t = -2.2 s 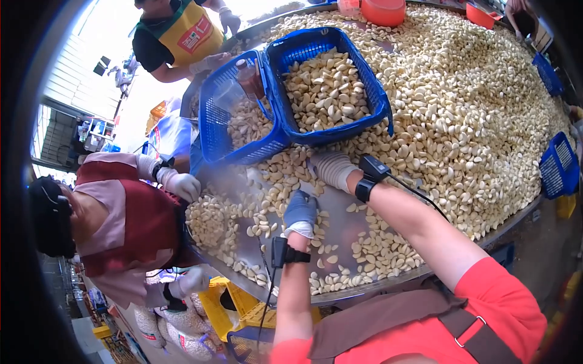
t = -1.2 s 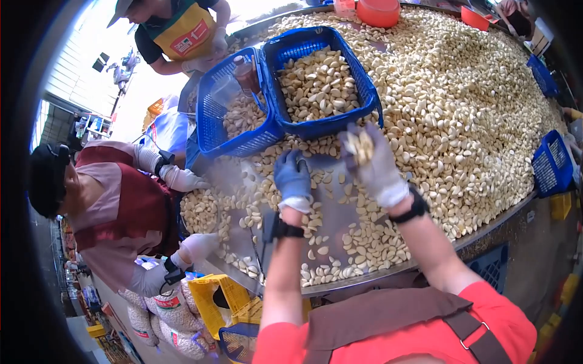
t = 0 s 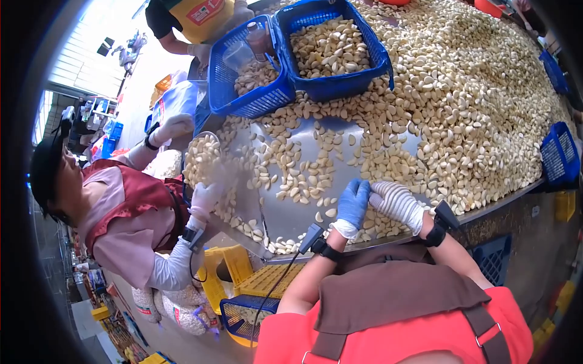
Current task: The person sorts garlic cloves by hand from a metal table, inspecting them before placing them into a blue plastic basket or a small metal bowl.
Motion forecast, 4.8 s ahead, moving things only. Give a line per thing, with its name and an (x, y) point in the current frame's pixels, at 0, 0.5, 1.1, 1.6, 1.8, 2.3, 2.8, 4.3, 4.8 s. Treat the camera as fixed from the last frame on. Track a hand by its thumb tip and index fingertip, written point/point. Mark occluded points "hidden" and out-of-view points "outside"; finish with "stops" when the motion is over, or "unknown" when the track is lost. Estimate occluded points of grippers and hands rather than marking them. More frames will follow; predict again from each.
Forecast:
garlic clove: hidden hidden hidden (339, 191) (352, 192) hidden hidden hidden hidden
left hand: (366, 182)/(367, 188) (388, 194)/(385, 197) (305, 198)/(304, 193) (332, 190)/(339, 182) (347, 194)/(352, 184) (385, 221)/(385, 213) (366, 170)/(362, 156) (309, 230)/(301, 229) (308, 234)/(310, 232)
right hand: (370, 196)/(374, 194) (391, 200)/(388, 200) (426, 224)/(426, 219) (390, 214)/(388, 206) (410, 211)/(408, 205) (428, 197)/(427, 194) (408, 176)/(408, 168) (430, 221)/(431, 220) (301, 212)/(298, 210)

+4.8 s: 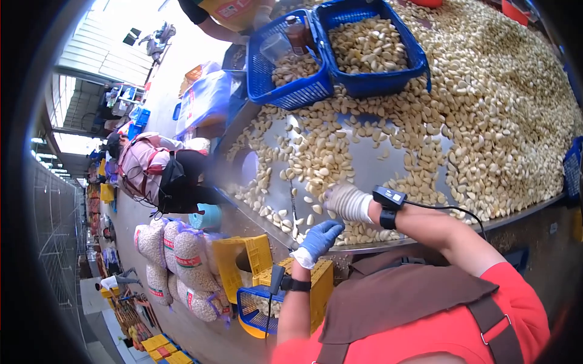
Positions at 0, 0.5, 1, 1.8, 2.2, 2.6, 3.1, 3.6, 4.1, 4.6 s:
garlic clove: hidden hidden hidden hidden hidden (476, 204) (464, 204) (449, 205) hidden hidden
left hand: (340, 227)/(341, 226) (309, 160)/(309, 158) (353, 169)/(354, 172) (407, 186)/(406, 198) (406, 192)/(411, 196) (461, 233)/(458, 218) (439, 218)/(437, 211) (451, 211)/(449, 210) (388, 152)/(382, 143) (386, 161)/(378, 156)
right hand: (334, 205)/(330, 204) (360, 212)/(362, 206) (404, 176)/(397, 173) (404, 191)/(402, 189) (426, 170)/(418, 174) (482, 198)/(477, 186) (444, 207)/(440, 190) (456, 201)/(451, 194) (476, 224)/(477, 223) (439, 188)/(439, 186)

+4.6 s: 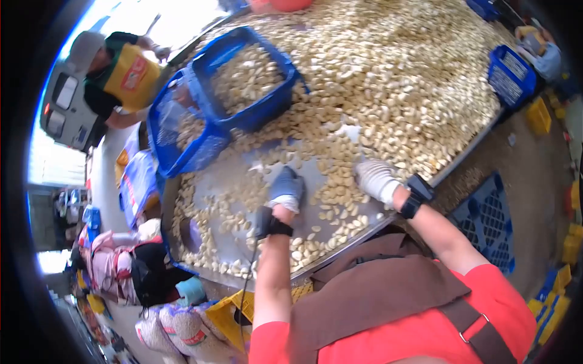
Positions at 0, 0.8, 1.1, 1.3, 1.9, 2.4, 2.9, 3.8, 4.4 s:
garlic clove: hidden (337, 188) (319, 190) (319, 191) hidden hidden hidden hidden hidden
left hand: (300, 177)/(292, 175) (275, 198)/(268, 195) (319, 192)/(319, 189) (322, 196)/(321, 196) (243, 218)/(238, 220) (252, 216)/(242, 215) (227, 231)/(226, 229) (277, 196)/(285, 193) (277, 201)/(278, 197)
right hand: (362, 176)/(362, 174) (338, 188)/(333, 188) (323, 188)/(319, 191) (325, 194)/(319, 199) (372, 225)/(373, 221) (363, 223)/(371, 220) (367, 217)/(380, 218) (377, 212)/(384, 207) (371, 198)/(368, 195)

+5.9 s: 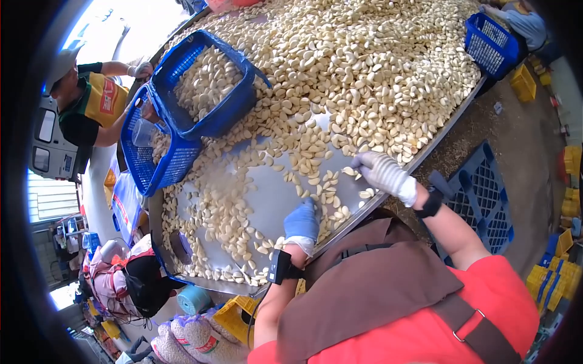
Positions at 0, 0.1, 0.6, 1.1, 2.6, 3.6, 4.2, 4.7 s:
left hand: (315, 210)/(313, 206) (316, 214)/(315, 211) (314, 207)/(312, 209) (324, 200)/(315, 188) (322, 206)/(316, 205) (328, 199)/(326, 195) (295, 166)/(308, 164) (242, 111)/(240, 108)
right hand: (362, 168)/(354, 166) (353, 170)/(349, 167) (326, 186)/(328, 184) (311, 195)/(301, 192) (347, 140)/(344, 139) (367, 184)/(376, 180) (333, 144)/(326, 131) (343, 130)/(340, 126)

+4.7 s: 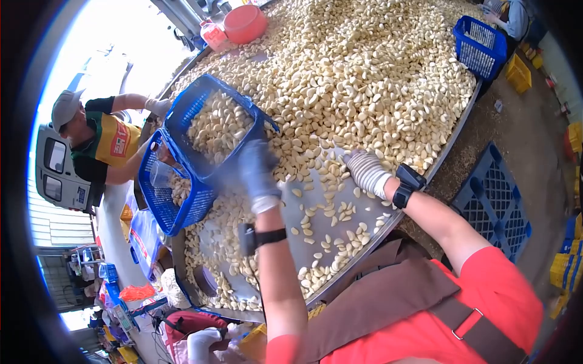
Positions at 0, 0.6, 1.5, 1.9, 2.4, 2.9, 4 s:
left hand: (255, 154)/(254, 151) (317, 194)/(311, 183) (290, 182)/(286, 177) (260, 172)/(256, 167) (267, 172)/(261, 169) (271, 172)/(268, 170) (404, 227)/(403, 224)
right hand: (352, 162)/(349, 158) (361, 168)/(362, 164) (345, 182)/(348, 183) (346, 187)/(349, 185) (353, 173)/(349, 170) (405, 191)/(410, 190) (375, 195)/(375, 189)

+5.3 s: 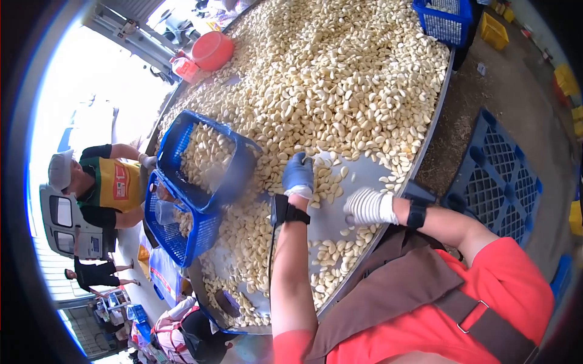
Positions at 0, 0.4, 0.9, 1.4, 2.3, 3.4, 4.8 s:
handful of garlic cloves: hidden hidden (299, 240) (307, 218) hidden (320, 231) (313, 220)
left hand: (309, 160)/(303, 157) (324, 164)/(317, 165) (294, 230)/(298, 224) (301, 204)/(311, 203) (342, 212)/(339, 207) (299, 222)/(313, 215) (307, 215)/(311, 207)
right hand: (351, 220)/(354, 215) (354, 167)/(355, 163) (318, 149)/(316, 146) (339, 152)/(337, 137) (341, 204)/(345, 210) (330, 210)/(328, 203) (336, 189)/(334, 181)

